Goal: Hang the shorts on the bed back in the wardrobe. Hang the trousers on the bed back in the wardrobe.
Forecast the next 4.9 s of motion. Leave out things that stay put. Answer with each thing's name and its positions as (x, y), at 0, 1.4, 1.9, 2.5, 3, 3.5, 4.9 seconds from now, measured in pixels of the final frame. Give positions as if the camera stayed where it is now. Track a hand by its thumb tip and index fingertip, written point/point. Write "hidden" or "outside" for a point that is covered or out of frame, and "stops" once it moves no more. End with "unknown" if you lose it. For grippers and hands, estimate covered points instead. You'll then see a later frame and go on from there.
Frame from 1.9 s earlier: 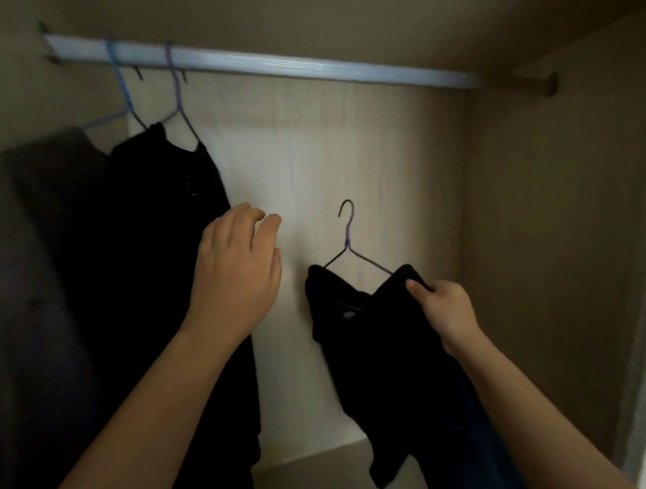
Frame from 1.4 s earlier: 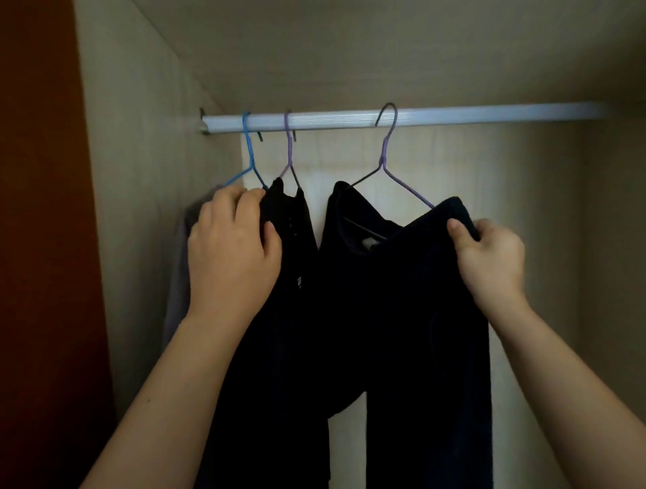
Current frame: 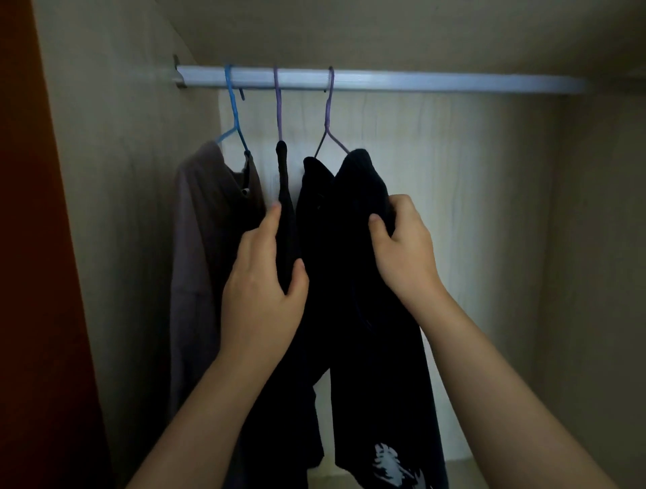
navy printed shorts on a purple hanger: (361, 308) outside stops
left hand: (300, 257)/(279, 195) outside outside unknown

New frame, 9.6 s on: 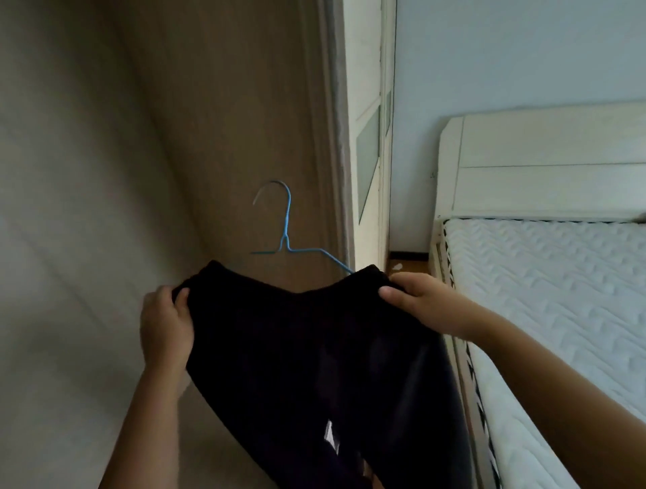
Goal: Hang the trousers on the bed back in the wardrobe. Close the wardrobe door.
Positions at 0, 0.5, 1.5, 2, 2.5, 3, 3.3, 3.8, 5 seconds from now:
black trousers on a blue hanger: (328, 383) (257, 276) (1, 208) outside outside outside (13, 262) (34, 309) (39, 311)
left hand: (178, 287)/(173, 296) (129, 197)/(104, 191) unknown
right hand: (372, 288)/(380, 307) (236, 193)/(244, 218) outside outside outside outside outside (52, 182)/(46, 161) (329, 171)/(353, 168)

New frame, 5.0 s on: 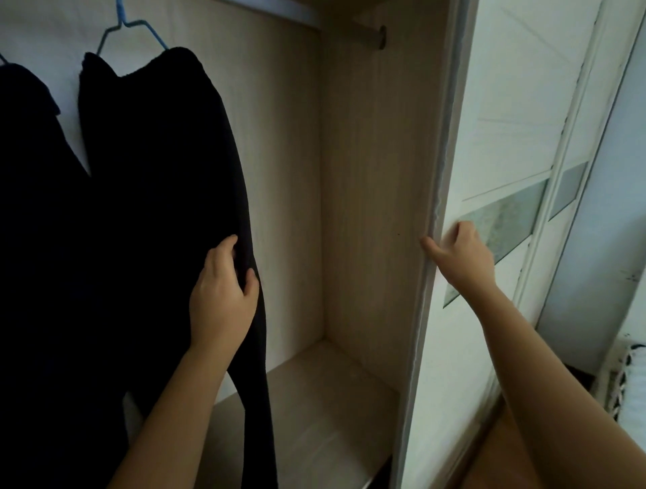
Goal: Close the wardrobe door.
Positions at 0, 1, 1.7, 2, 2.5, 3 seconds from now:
white sliding wardrobe door: (495, 227) (412, 282) (190, 364) (66, 399) outside outside
left hand: (251, 269)/(230, 233) (130, 334)/(111, 295) unknown
right hand: (423, 235)/(453, 238) (268, 318)/(329, 316) outside outside unknown

